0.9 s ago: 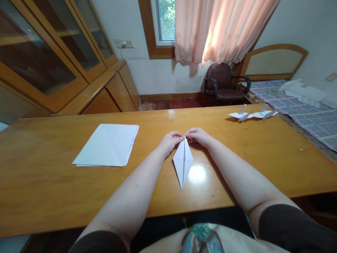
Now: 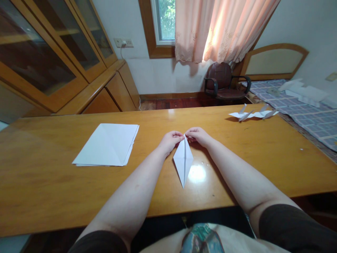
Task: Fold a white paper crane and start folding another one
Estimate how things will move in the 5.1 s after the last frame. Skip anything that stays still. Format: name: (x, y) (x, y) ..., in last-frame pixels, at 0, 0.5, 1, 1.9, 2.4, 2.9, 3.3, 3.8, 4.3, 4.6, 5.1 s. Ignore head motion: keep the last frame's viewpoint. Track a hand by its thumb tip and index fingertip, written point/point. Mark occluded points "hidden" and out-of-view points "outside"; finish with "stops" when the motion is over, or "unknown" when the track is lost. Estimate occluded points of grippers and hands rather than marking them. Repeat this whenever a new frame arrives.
partly folded white paper crane: (184, 159) (188, 159) (186, 156) (189, 156) (190, 156) (194, 155) (195, 156) (195, 157) (196, 157) (193, 155) (188, 156)
left hand: (186, 138)/(182, 137) (186, 138)/(183, 134) (183, 135)/(182, 133) (182, 134)/(181, 136) (184, 137)/(182, 138) (176, 132)/(178, 132) (182, 142)/(183, 142) (180, 142)/(181, 142) (175, 136)/(176, 137) (180, 133)/(181, 131) (181, 135)/(180, 131)
right hand: (186, 134)/(187, 137) (184, 136)/(186, 138) (182, 138)/(186, 141) (181, 142)/(185, 143) (182, 142)/(185, 144) (183, 143)/(185, 144) (183, 145)/(186, 146) (183, 146)/(187, 146) (184, 145)/(188, 146) (184, 142)/(186, 144) (183, 138)/(186, 142)

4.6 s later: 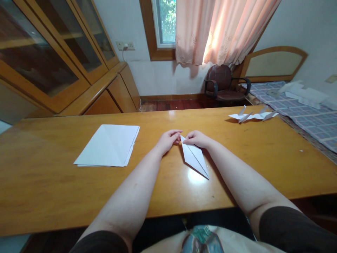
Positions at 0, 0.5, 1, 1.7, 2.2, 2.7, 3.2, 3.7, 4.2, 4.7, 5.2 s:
partly folded white paper crane: (193, 156) (188, 157) (187, 158) (184, 161) (183, 162) (184, 162) (181, 147) (180, 139) (184, 134) (185, 134) (181, 134)
left hand: (180, 134)/(181, 132) (181, 136)/(180, 132) (182, 136)/(181, 135) (184, 138)/(181, 137) (185, 138)/(181, 136) (185, 139)/(182, 135) (180, 134)/(177, 130) (180, 135)/(178, 131) (178, 130)/(179, 131) (179, 131)/(181, 130) (178, 134)/(174, 126)
right hand: (184, 143)/(186, 145) (183, 139)/(186, 143) (182, 141)/(185, 144) (184, 138)/(185, 142) (184, 136)/(186, 139) (184, 137)/(186, 138) (182, 139)/(186, 142) (183, 136)/(185, 139) (185, 129)/(185, 134) (186, 129)/(185, 132) (185, 132)/(184, 124)

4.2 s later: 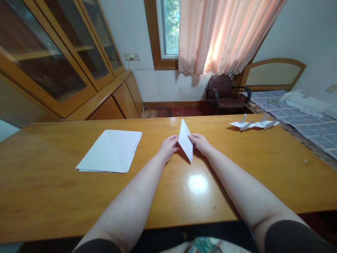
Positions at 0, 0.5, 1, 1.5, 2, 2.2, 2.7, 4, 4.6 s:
left hand: (180, 137)/(181, 138) (181, 138)/(182, 137) (179, 141)/(176, 132) (177, 136)/(178, 136) (175, 134)/(179, 136) (180, 139)/(180, 135) (180, 140)/(178, 132) (178, 139)/(175, 134) (178, 139)/(177, 138)
right hand: (187, 136)/(187, 140) (188, 136)/(186, 139) (187, 138)/(186, 131) (188, 139)/(186, 138) (188, 141)/(185, 140) (188, 142)/(184, 140) (186, 143)/(185, 135) (185, 142)/(185, 136) (187, 138)/(187, 136)

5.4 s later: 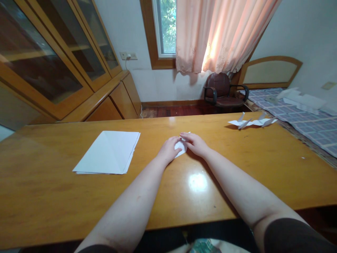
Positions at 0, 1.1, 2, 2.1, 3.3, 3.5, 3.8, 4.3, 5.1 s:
left hand: (181, 149)/(182, 139) (190, 160)/(182, 145) (179, 158)/(165, 147) (177, 158)/(164, 148) (185, 152)/(180, 139) (184, 150)/(182, 141) (181, 149)/(182, 143) (180, 146)/(181, 148) (178, 143)/(178, 145)

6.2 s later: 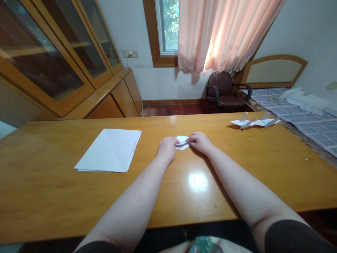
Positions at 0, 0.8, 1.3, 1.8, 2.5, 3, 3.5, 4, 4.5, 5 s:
left hand: (174, 145)/(180, 143) (180, 149)/(180, 149) (179, 145)/(180, 147) (180, 146)/(178, 148) (178, 144)/(178, 147) (179, 144)/(178, 147) (179, 145)/(178, 147) (179, 145)/(178, 147) (181, 149)/(181, 149) (180, 146)/(178, 147)
right hand: (189, 142)/(186, 142) (185, 148)/(186, 147) (186, 146)/(186, 147) (185, 145)/(188, 146) (185, 143)/(187, 145) (183, 145)/(187, 146) (184, 145)/(188, 147) (185, 146)/(187, 147) (185, 149)/(186, 149) (186, 146)/(188, 148)

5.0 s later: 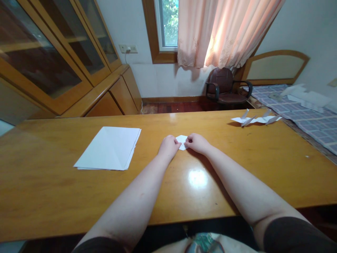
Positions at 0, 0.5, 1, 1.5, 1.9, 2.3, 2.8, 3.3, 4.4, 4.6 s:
left hand: (180, 143)/(178, 145) (181, 144)/(181, 145) (182, 150)/(182, 147) (181, 145)/(180, 147) (181, 144)/(178, 145) (179, 143)/(178, 146) (179, 144)/(178, 145) (179, 144)/(178, 145) (187, 157)/(186, 146) (189, 157)/(187, 146)

